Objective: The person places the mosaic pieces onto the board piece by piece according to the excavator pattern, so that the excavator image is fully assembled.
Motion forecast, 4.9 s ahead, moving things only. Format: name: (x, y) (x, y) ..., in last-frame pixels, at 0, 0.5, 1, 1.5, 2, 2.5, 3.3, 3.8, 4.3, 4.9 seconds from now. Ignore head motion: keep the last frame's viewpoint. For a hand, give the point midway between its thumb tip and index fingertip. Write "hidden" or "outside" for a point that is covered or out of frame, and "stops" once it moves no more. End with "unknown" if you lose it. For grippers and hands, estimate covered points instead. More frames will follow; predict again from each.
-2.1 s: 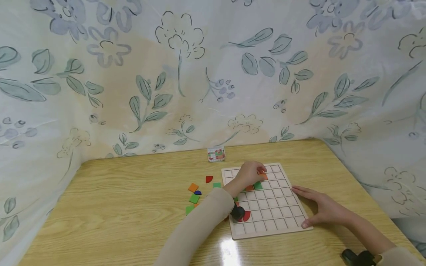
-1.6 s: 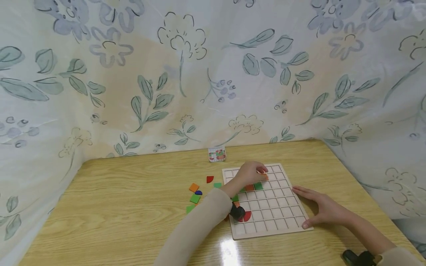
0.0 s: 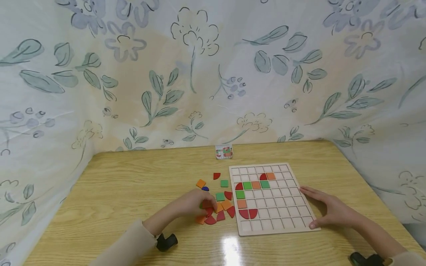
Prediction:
red quarter-circle tile: (209, 212) (212, 212) (212, 206) (210, 200) (208, 201) (208, 202) (209, 195) (219, 184) (259, 179) (278, 173)
left hand: (212, 213) (214, 213) (216, 206) (218, 205) (217, 203) (213, 206) (212, 200) (223, 188) (264, 182) (284, 176)

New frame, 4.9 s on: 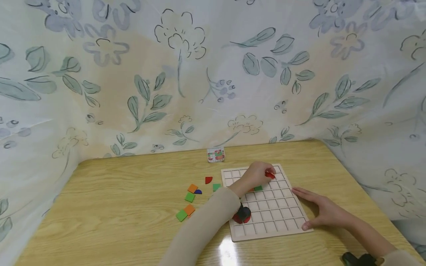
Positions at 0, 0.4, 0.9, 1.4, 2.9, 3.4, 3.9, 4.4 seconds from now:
left hand: (276, 178) (277, 178) (273, 175) (253, 174) (221, 189) (222, 189) (219, 183) (225, 186)

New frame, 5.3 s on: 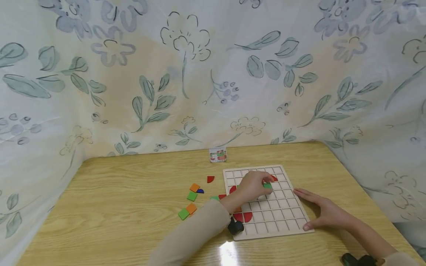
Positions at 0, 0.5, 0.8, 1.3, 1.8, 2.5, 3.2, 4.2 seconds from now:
teal-green square tile: (268, 186) (273, 183) (275, 182) (277, 185) stops
left hand: (275, 188) (279, 184) (280, 184) (282, 186) (280, 188) (225, 175) (210, 183) (217, 184)

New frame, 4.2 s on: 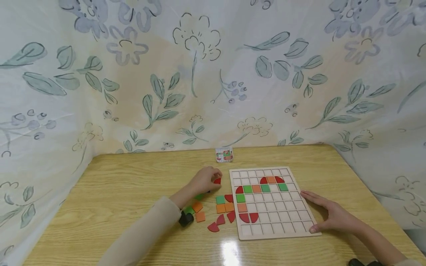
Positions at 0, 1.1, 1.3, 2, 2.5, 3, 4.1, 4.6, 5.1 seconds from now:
red quarter-circle tile: (218, 181) (230, 176) (242, 178) (272, 185) (274, 186) stops
left hand: (223, 183) (235, 178) (248, 180) (277, 188) (279, 189) (278, 189) (227, 183) (201, 199) (200, 199)

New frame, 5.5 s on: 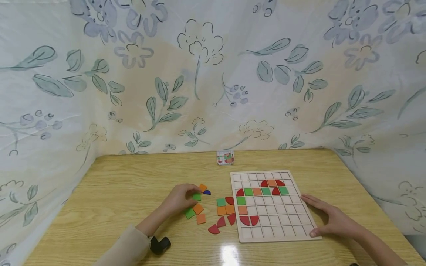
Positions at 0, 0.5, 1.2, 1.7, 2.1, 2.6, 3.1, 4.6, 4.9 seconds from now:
bright green square tile: (197, 197) (196, 196) (205, 195) (238, 198) (259, 194) (268, 197) stops
left hand: (201, 199) (200, 196) (211, 198) (244, 200) (264, 196) (272, 199) (273, 200) (200, 198) (195, 206)

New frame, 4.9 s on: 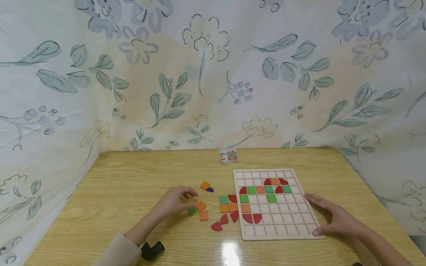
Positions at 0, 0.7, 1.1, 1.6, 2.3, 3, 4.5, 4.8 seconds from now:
bright green square tile: (193, 211) (193, 212) (192, 211) (191, 206) (211, 203) (250, 204) (282, 198) (283, 197)
left hand: (198, 203) (198, 213) (196, 214) (195, 209) (216, 206) (256, 207) (287, 199) (289, 199)

